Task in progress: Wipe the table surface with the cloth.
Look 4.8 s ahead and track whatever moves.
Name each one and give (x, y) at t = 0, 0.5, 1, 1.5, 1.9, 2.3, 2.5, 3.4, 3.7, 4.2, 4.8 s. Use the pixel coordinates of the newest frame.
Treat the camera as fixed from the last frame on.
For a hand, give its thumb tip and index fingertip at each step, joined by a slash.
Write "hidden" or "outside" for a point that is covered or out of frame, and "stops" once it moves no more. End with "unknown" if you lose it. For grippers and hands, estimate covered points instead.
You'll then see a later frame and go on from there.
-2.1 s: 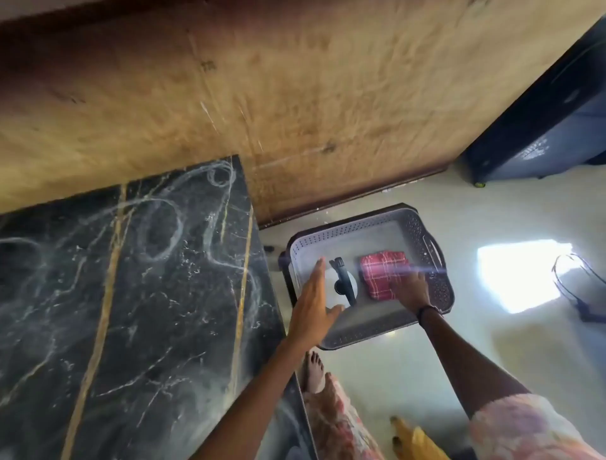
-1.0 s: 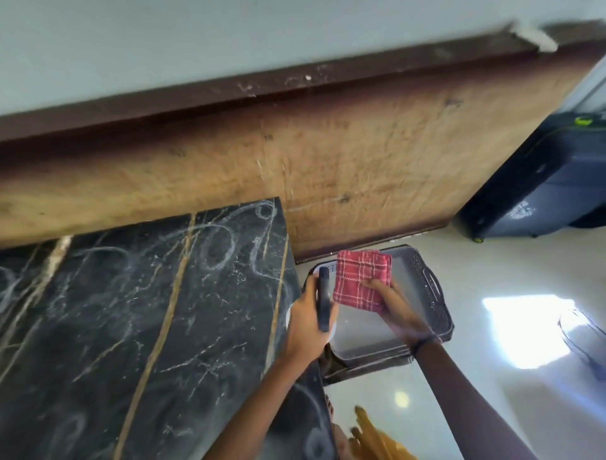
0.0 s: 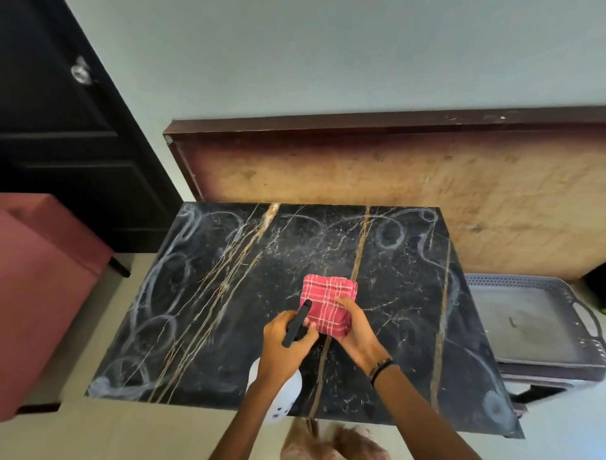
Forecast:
white spray bottle with black trigger: (281, 370) (267, 379) (247, 380) (193, 375) (140, 368) (115, 389) (108, 403) (10, 391) outside (8, 381) (5, 387)
red checked cloth: (328, 304) (315, 310) (301, 307) (256, 304) (221, 310) (211, 318) (209, 323) (152, 365) (153, 366) (156, 366) (150, 346)
left hand: (314, 326)/(311, 326) (311, 331)/(305, 340) (292, 328)/(281, 340) (258, 332)/(251, 330) (206, 320)/(192, 332) (185, 341)/(170, 353) (181, 348)/(162, 366) (48, 334)/(42, 334) (34, 329)/(39, 329) (34, 329)/(43, 341) (31, 335)/(38, 346)
right hand: (334, 298)/(326, 294) (325, 300)/(313, 300) (310, 296)/(300, 296) (264, 294)/(255, 296) (226, 301)/(221, 302) (217, 308)/(212, 306) (215, 311)/(211, 311) (135, 396)/(142, 367) (125, 376)/(141, 348) (131, 376)/(146, 347) (124, 353)/(140, 327)

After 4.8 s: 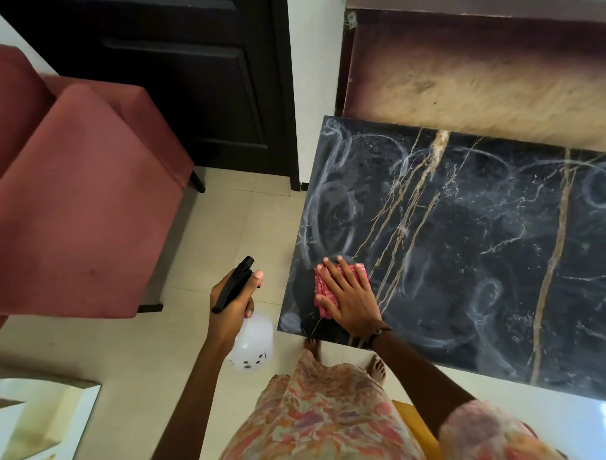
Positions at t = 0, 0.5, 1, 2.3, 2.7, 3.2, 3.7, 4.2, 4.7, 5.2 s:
white spray bottle with black trigger: (247, 327) (250, 322) (261, 296) (281, 251) (282, 242) (312, 209) (322, 207) (314, 203) (322, 169) (336, 168)
red checked cloth: (341, 289) (365, 287) (350, 286) (344, 233) (325, 234) (332, 196) (343, 170) (342, 149) (374, 134) (413, 145)
left hand: (257, 273)/(256, 283) (263, 269)/(262, 279) (278, 246)/(274, 259) (291, 207)/(287, 223) (294, 200)/(289, 216) (322, 172)/(317, 185) (337, 182)/(332, 183) (311, 180)/(318, 179) (326, 140)/(335, 137) (343, 141)/(355, 134)
right hand: (321, 295)/(324, 267) (347, 292)/(347, 264) (334, 300)/(329, 269) (330, 246)/(324, 221) (313, 247)/(306, 223) (316, 202)/(313, 185) (327, 172)/(331, 162) (329, 154)/(331, 139) (359, 135)/(366, 120) (399, 146)/(407, 130)

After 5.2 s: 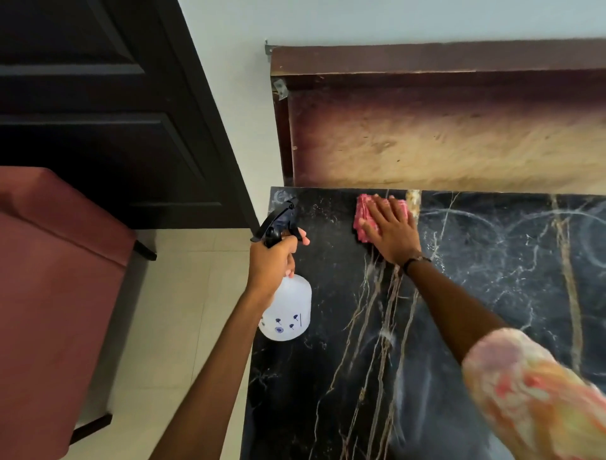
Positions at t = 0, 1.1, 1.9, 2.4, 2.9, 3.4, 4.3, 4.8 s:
white spray bottle with black trigger: (284, 288) (384, 297) (384, 361) (359, 399) (340, 405) (358, 422) outside outside
red checked cloth: (381, 218) (455, 230) (431, 249) (423, 270) (435, 325) (441, 356) (434, 373) (440, 400)
left hand: (290, 247)/(304, 239) (381, 257)/(396, 249) (382, 310)/(390, 301) (354, 344)/(381, 354) (341, 349)/(353, 355) (360, 364)/(381, 368) (381, 458)/outside outside
right hand: (364, 222)/(371, 199) (448, 240)/(438, 216) (416, 258)/(411, 232) (409, 283)/(403, 254) (427, 343)/(416, 308) (435, 381)/(420, 341) (415, 392)/(411, 349) (422, 422)/(414, 373)

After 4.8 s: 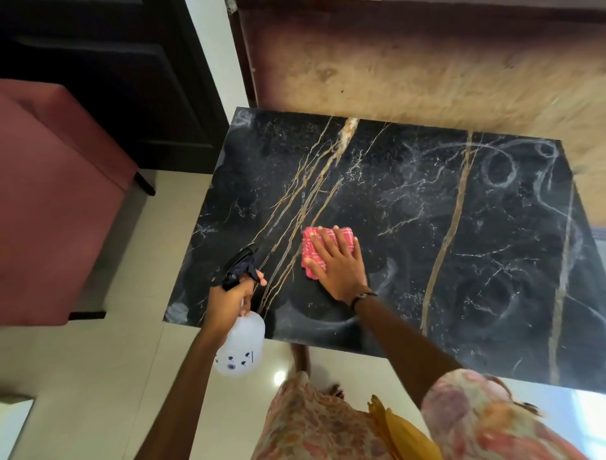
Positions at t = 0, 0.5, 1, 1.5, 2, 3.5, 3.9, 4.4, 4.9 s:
white spray bottle with black trigger: (241, 325) (232, 338) (237, 345) (274, 344) (301, 347) (356, 245) (358, 224) (361, 205) (362, 194)
red checked cloth: (328, 251) (317, 287) (332, 309) (367, 328) (379, 327) (429, 206) (434, 211) (410, 194) (395, 160)
left hand: (246, 287)/(246, 297) (237, 297)/(240, 302) (246, 302)/(255, 305) (287, 303)/(302, 299) (317, 309)/(331, 311) (369, 217)/(379, 215) (369, 198)/(380, 196) (371, 180)/(379, 179) (373, 169)/(378, 171)
right hand: (309, 260)/(314, 235) (308, 307)/(303, 279) (325, 329)/(321, 300) (357, 353)/(353, 320) (370, 351)/(366, 319) (413, 211)/(419, 192) (427, 223)/(422, 202) (404, 208)/(398, 188) (388, 169)/(384, 155)

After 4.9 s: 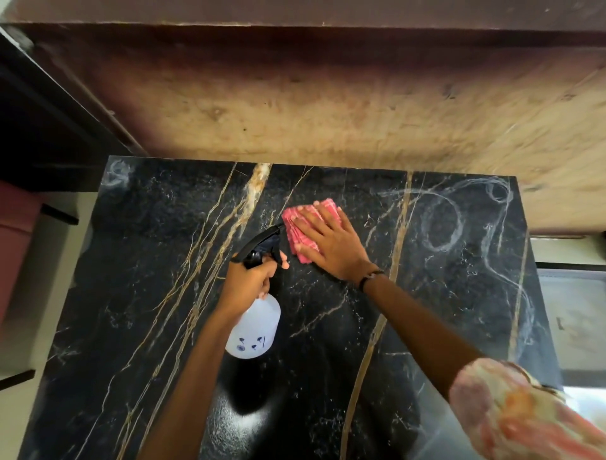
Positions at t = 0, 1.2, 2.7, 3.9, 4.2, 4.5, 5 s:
white spray bottle with black trigger: (254, 307) (281, 300) (366, 362) outside outside outside outside
red checked cloth: (312, 229) (358, 216) (449, 260) (436, 364) (459, 436) (426, 421) (412, 449)
left hand: (269, 269)/(279, 264) (294, 261)/(310, 254) (377, 317)/(393, 311) (394, 415)/(414, 407) (398, 437)/(415, 428) (392, 455)/(410, 449) outside
right hand: (301, 246)/(300, 219) (350, 233)/(347, 207) (431, 270)/(432, 241) (421, 386)/(414, 344) outside/(439, 427) (415, 454)/(405, 408) outside/(390, 427)

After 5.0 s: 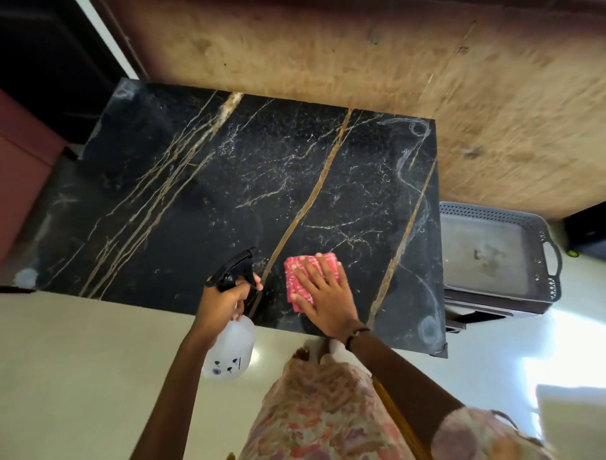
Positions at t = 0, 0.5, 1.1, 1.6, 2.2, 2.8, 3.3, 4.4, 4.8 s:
white spray bottle with black trigger: (230, 329) (219, 341) (270, 327) (330, 293) (366, 232) (374, 194) (358, 178) (346, 172) (352, 162)
red checked cloth: (312, 281) (311, 313) (387, 315) (386, 274) (409, 214) (417, 171) (371, 140) (410, 144) (417, 117)
left hand: (244, 288)/(258, 286) (232, 300)/(245, 297) (286, 286)/(301, 282) (340, 256)/(354, 254) (375, 204)/(384, 201) (384, 165)/(392, 163) (367, 155)/(379, 152) (353, 151)/(359, 151) (360, 145)/(371, 139)
right hand: (296, 296)/(300, 270) (300, 335)/(299, 306) (375, 333)/(376, 305) (378, 290)/(374, 264) (404, 229)/(397, 207) (410, 183)/(404, 164) (365, 151)/(361, 133) (396, 147)/(401, 131) (415, 106)/(427, 116)

